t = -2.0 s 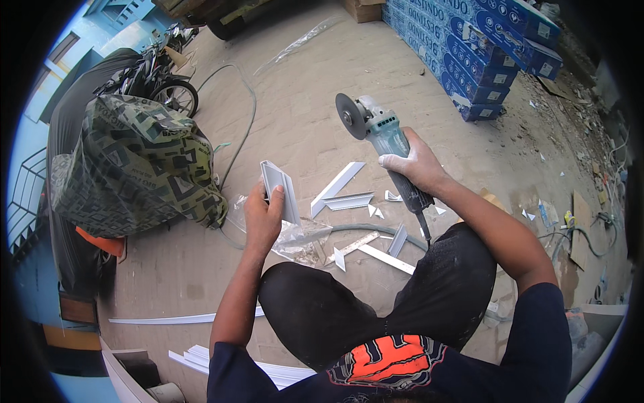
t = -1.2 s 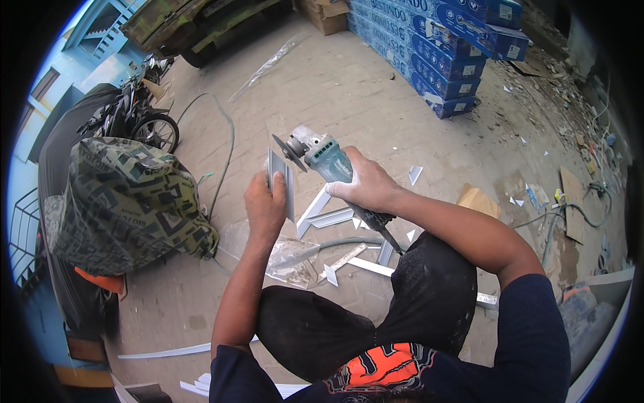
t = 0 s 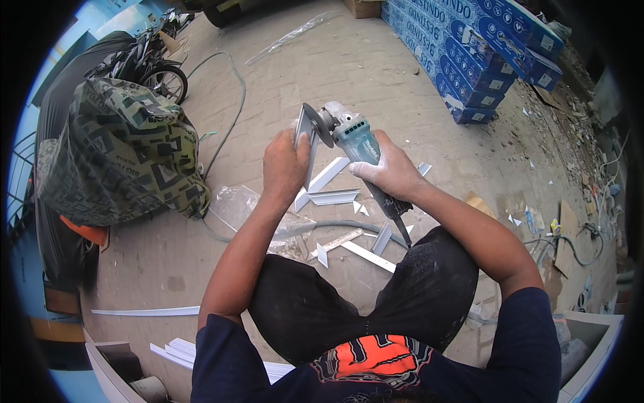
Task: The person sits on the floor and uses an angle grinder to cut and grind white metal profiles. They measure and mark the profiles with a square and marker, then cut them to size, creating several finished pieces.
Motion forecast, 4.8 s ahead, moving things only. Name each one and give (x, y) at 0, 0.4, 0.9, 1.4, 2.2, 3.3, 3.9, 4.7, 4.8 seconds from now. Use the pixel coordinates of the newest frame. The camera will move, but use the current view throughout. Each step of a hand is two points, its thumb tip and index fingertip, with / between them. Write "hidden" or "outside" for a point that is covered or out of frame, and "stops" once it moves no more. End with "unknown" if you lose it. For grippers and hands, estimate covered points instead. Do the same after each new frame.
teal angle grinder: (363, 151) (362, 149) (362, 149) (362, 148) (364, 148) (381, 135) (376, 140) (370, 135) (371, 132)
short white mitered profile piece: (306, 143) (308, 144) (309, 144) (309, 144) (310, 144) (301, 153) (279, 134) (302, 130) (298, 132)
left hand: (304, 136)/(298, 136) (306, 136)/(300, 137) (305, 136)/(301, 133) (306, 137)/(302, 133) (308, 137)/(304, 134) (292, 145)/(279, 132) (261, 142)/(267, 141) (285, 143)/(295, 139) (282, 144)/(293, 140)
right hand: (352, 167)/(365, 143) (354, 167)/(366, 141) (356, 166)/(366, 140) (356, 166)/(367, 139) (359, 164)/(367, 139) (369, 151)/(381, 127) (365, 149)/(374, 134) (360, 146)/(371, 127) (361, 147)/(372, 128)

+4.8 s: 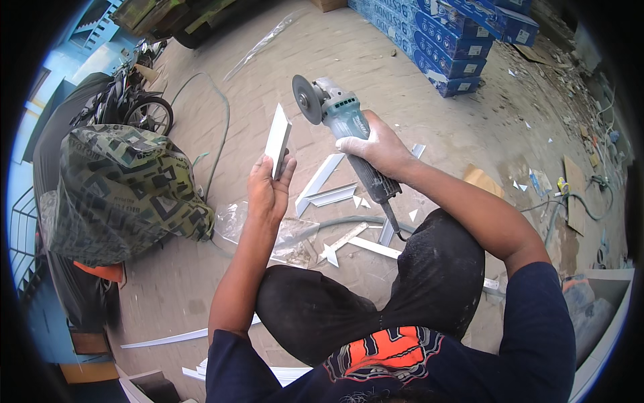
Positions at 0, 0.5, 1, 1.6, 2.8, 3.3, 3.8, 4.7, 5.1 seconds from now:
teal angle grinder: (349, 127) (352, 129) (337, 143) (340, 143) (349, 140) (350, 140) (350, 140) (349, 139) (352, 134)
short white mitered profile piece: (279, 141) (283, 148) (272, 151) (285, 148) (292, 143) (294, 143) (296, 143) (298, 145) (292, 148)
left hand: (266, 156)/(276, 149) (275, 159)/(282, 151) (271, 155)/(275, 153) (282, 153)/(286, 156) (289, 149)/(293, 156) (292, 150)/(295, 155) (295, 150)/(297, 153) (294, 149)/(301, 161) (288, 151)/(298, 156)
right hand: (340, 145)/(351, 122) (343, 146)/(354, 124) (331, 161)/(341, 137) (332, 159)/(343, 137) (337, 156)/(347, 137) (338, 156)/(348, 137) (339, 155)/(349, 136) (339, 155)/(350, 137) (339, 147)/(349, 130)

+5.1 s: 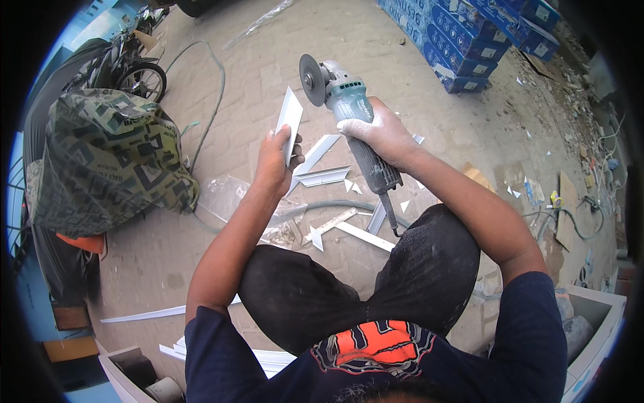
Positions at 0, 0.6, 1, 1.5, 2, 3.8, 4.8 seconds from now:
teal angle grinder: (354, 115) (401, 99) (420, 130) (428, 162) (436, 164) stops
short white mitered profile piece: (289, 123) (333, 137) (376, 161) (303, 157) (292, 163) (282, 185) (345, 167)
left hand: (284, 126)/(293, 131) (345, 139)/(349, 141) (388, 160)/(386, 160) (312, 153)/(311, 164) (292, 159)/(293, 162) (272, 177)/(293, 177) (325, 162)/(355, 157)
right hand: (342, 126)/(352, 110) (404, 85)/(386, 93) (422, 126)/(420, 127) (433, 155)/(420, 162) (434, 158)/(427, 167) unknown

